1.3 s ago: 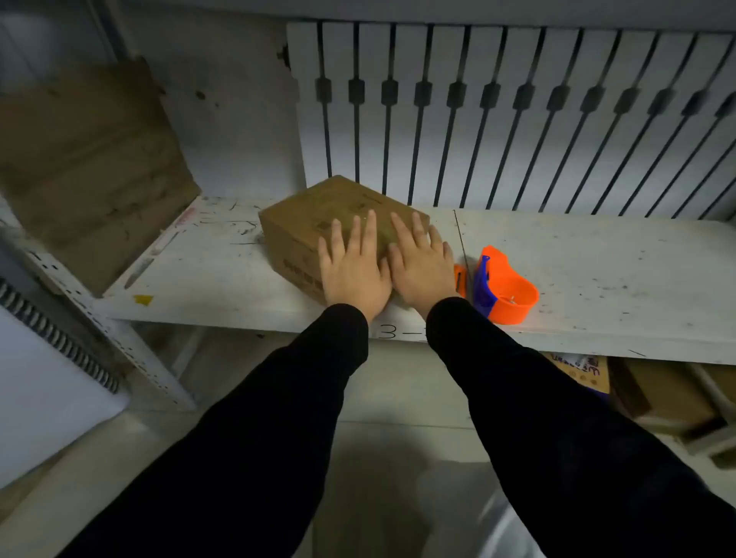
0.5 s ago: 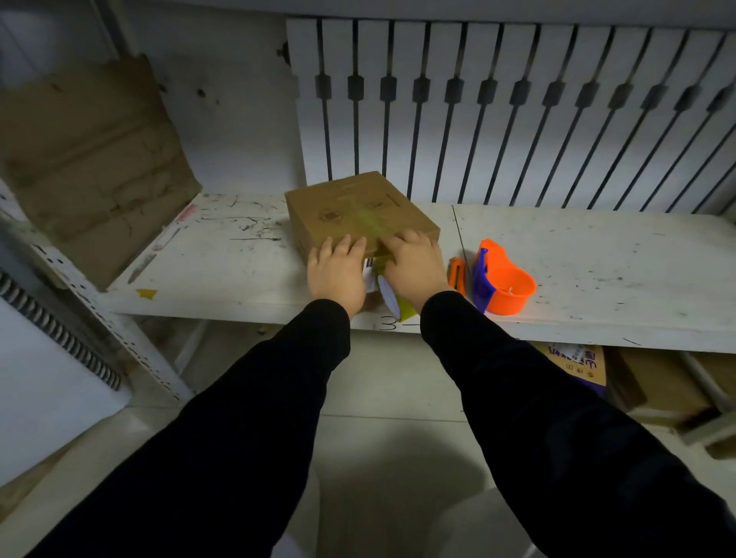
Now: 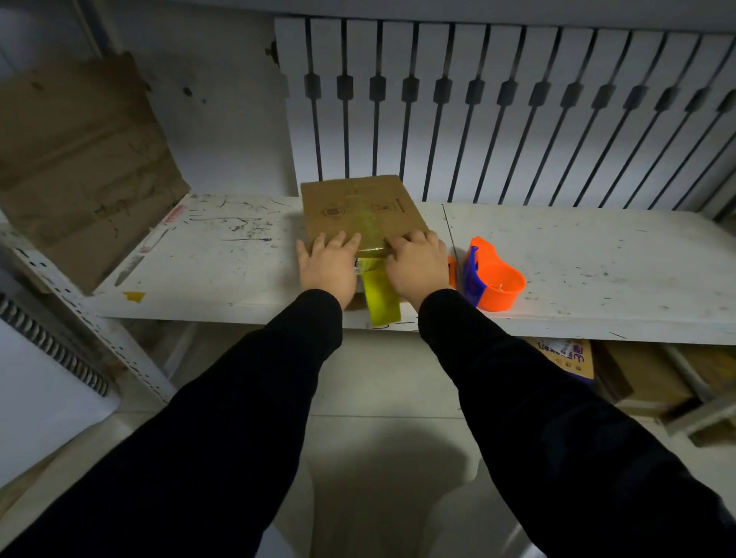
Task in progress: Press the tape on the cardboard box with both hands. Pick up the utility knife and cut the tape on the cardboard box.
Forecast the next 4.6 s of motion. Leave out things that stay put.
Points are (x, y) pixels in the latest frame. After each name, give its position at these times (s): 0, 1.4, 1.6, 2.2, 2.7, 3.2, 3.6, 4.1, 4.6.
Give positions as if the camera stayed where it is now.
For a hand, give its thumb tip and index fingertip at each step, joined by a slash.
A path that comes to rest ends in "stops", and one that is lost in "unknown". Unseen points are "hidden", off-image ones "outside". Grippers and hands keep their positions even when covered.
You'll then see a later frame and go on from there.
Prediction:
yellow tape roll: (381, 296) (381, 296) (381, 296) (381, 296) (381, 296) (381, 296) (366, 294) (368, 297) (366, 303)
orange utility knife: (452, 272) (449, 266) (448, 271) (454, 259) (447, 280) (442, 277) (410, 247) (398, 252) (398, 245)
left hand: (337, 265)/(355, 223) (422, 274)/(421, 230) (423, 277)/(421, 231) (433, 257)/(428, 249) (432, 275)/(453, 286) (411, 265)/(430, 264) (354, 274)/(342, 271) (373, 266)/(356, 268) (375, 273)/(366, 274)
right hand: (394, 252)/(391, 237) (432, 279)/(454, 259) (442, 284)/(461, 277) (444, 267)/(454, 254) (441, 274)/(433, 273) (441, 264)/(439, 262) (414, 256)/(416, 249) (404, 249)/(403, 246) (403, 245)/(405, 241)

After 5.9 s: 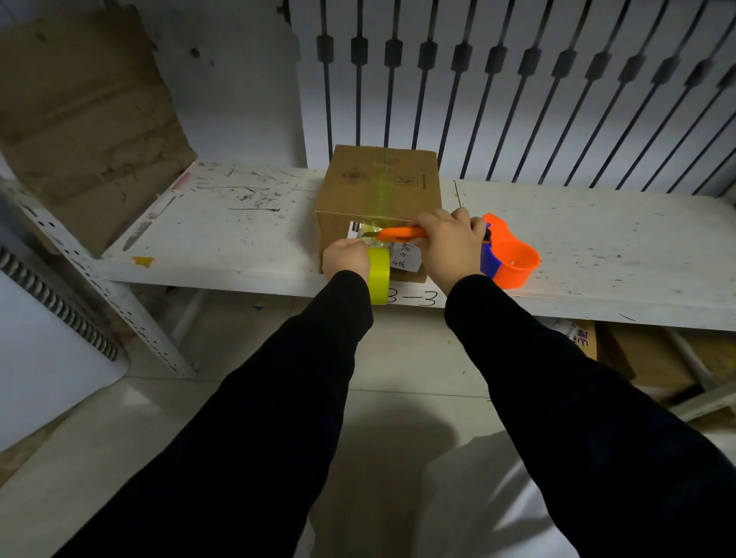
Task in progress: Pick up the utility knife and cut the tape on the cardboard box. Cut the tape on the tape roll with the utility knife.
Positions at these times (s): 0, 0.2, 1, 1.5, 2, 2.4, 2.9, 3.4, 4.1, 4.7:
yellow tape roll: (376, 275) (377, 276) (380, 275) (377, 277) (426, 294) (470, 284) (466, 263) (462, 244) (453, 245) (455, 244)
orange utility knife: (412, 232) (410, 234) (405, 229) (416, 235) (475, 272) (490, 277) (477, 262) (501, 260) (486, 249) (487, 261)
left hand: (359, 243)/(360, 244) (358, 245)/(357, 248) (357, 240)/(355, 244) (350, 246)/(349, 249) (403, 258)/(402, 261) (469, 250)/(464, 248) (473, 253)/(459, 235) (473, 253)/(479, 226) (463, 262)/(478, 241) (463, 260)/(467, 223)
right hand: (423, 229)/(411, 225) (426, 232)/(410, 225) (415, 227)/(409, 215) (428, 232)/(426, 223) (492, 273)/(485, 262) (483, 266)/(483, 270) (479, 264)/(461, 253) (501, 253)/(487, 255) (487, 253)/(473, 250) (497, 255)/(495, 244)

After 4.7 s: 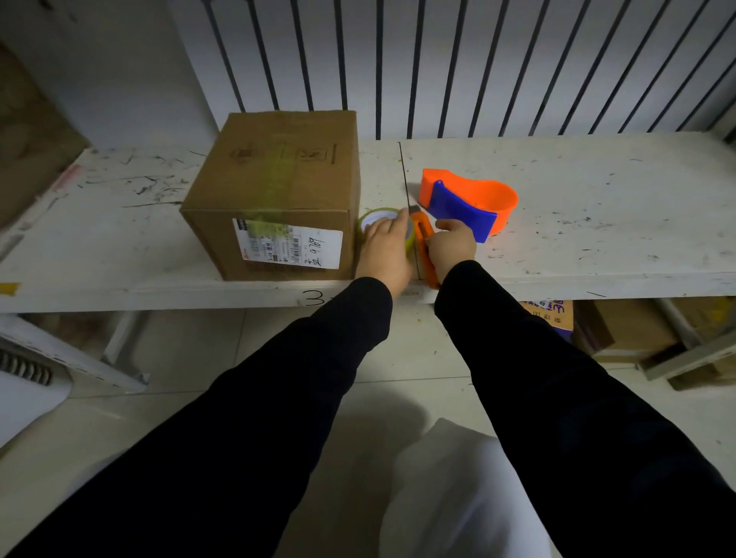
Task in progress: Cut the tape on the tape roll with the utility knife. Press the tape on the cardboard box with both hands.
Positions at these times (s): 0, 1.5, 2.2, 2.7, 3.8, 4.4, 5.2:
brown cardboard box with white label: (277, 197) (277, 197) (277, 197) (240, 204) (237, 210) stops
yellow tape roll: (384, 229) (367, 244) (367, 244) (367, 244) (385, 229) stops
orange utility knife: (425, 246) (415, 253) (415, 253) (415, 253) (421, 227) (424, 232) (421, 267)
left hand: (395, 249)/(397, 202) (241, 205)/(248, 186) (251, 237)/(240, 183) (212, 250)/(192, 186) (402, 241)/(405, 214) (393, 239)/(394, 228) (390, 238)/(388, 224)
right hand: (437, 237)/(437, 222) (259, 210)/(285, 184) (288, 224)/(281, 168) (279, 235)/(281, 193) (419, 232)/(414, 218) (414, 241)/(419, 223) (426, 223)/(412, 226)

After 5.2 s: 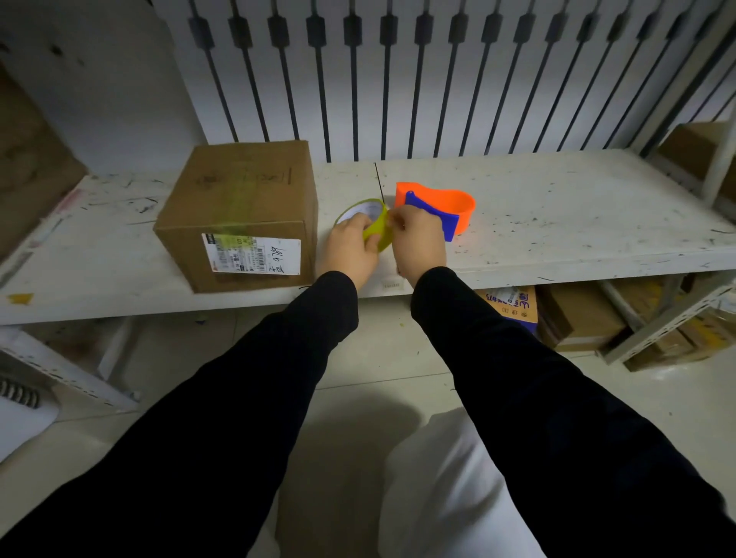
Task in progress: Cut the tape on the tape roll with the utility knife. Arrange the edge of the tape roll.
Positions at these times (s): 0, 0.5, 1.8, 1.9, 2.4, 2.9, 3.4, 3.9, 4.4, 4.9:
yellow tape roll: (365, 225) (367, 235) (356, 293) (354, 297) (343, 278) (334, 297) (335, 303) (330, 297) (339, 289) (330, 287)
left hand: (372, 232)/(370, 222) (377, 239)/(365, 238) (346, 244)/(325, 250) (347, 248)/(324, 252) (336, 236)/(338, 243) (326, 231)/(331, 246) (324, 233)/(326, 247) (322, 232)/(323, 245) (336, 237)/(339, 229) (332, 232)/(334, 239)
right hand: (401, 218)/(390, 223) (387, 217)/(377, 219) (363, 232)/(351, 216) (364, 231)/(354, 224) (361, 234)/(345, 225) (364, 233)/(378, 223) (345, 241)/(343, 229) (350, 240)/(341, 243) (348, 234)/(341, 241) (346, 234)/(338, 231)

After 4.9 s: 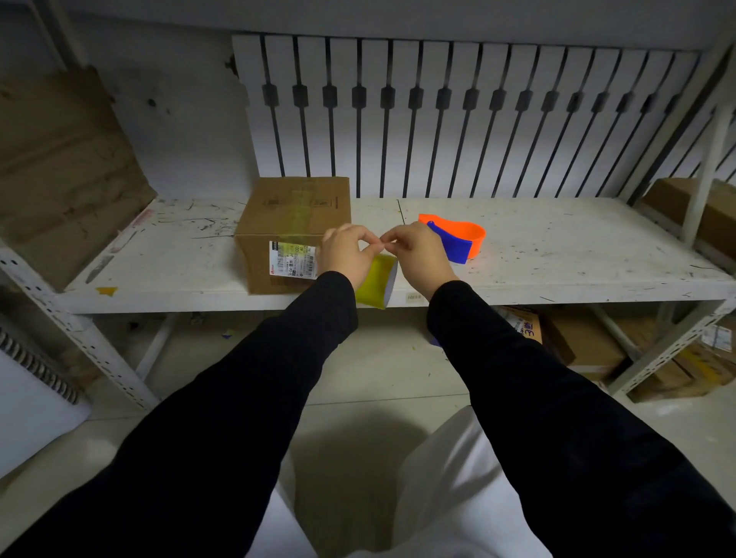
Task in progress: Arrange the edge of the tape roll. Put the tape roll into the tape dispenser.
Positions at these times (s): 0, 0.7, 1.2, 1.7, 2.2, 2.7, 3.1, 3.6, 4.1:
yellow tape roll: (376, 281) (379, 278) (390, 262) (399, 257) (424, 249) (459, 223) (494, 223) (501, 223) (497, 249)
orange and blue tape dispenser: (454, 238) (454, 238) (454, 238) (454, 238) (454, 238) (454, 238) (452, 228) (449, 237) (448, 251)
left hand: (380, 239)/(379, 245) (392, 255)/(368, 258) (399, 257)/(392, 255) (406, 258)/(406, 247) (428, 255)/(428, 243) (446, 236)/(454, 211) (468, 242)/(456, 215) (471, 254)/(466, 241) (452, 263)/(448, 256)
right hand: (391, 241)/(383, 239) (395, 236)/(386, 241) (410, 232)/(401, 236) (386, 227)/(404, 226) (451, 224)/(437, 222) (461, 231)/(470, 226) (491, 231)/(495, 229) (499, 231)/(505, 229) (493, 259)/(495, 255)

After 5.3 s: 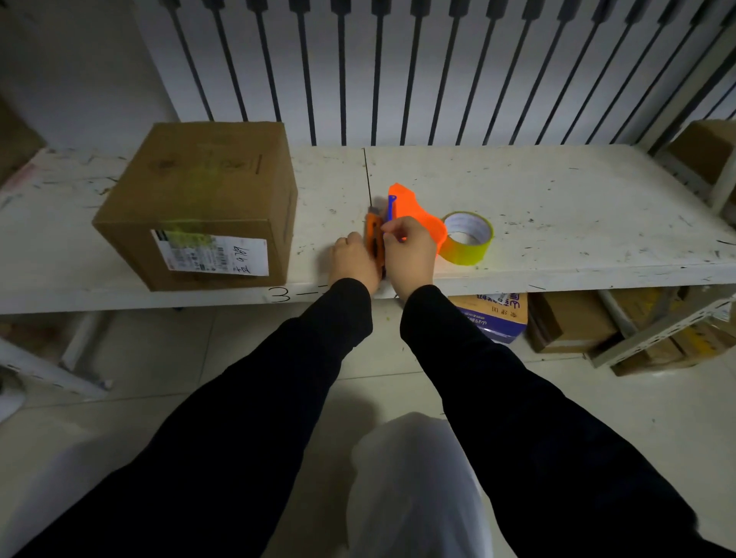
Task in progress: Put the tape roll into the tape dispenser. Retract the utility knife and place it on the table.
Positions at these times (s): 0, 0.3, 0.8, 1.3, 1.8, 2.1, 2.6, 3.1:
orange utility knife: (374, 237) (374, 234) (352, 235) (346, 247) (325, 245) (325, 257) (341, 250) (337, 246)
left hand: (365, 252)/(356, 240) (369, 250)/(361, 247) (360, 261)/(363, 259) (316, 250)/(343, 267) (304, 265)/(340, 275) (326, 286)/(339, 277) (342, 272)/(350, 257) (335, 256)/(326, 252)
right hand: (394, 237)/(381, 230) (387, 237)/(375, 233) (364, 242)/(370, 238) (330, 249)/(326, 258) (314, 272)/(311, 254) (325, 272)/(313, 280) (342, 250)/(349, 256) (354, 255)/(358, 243)

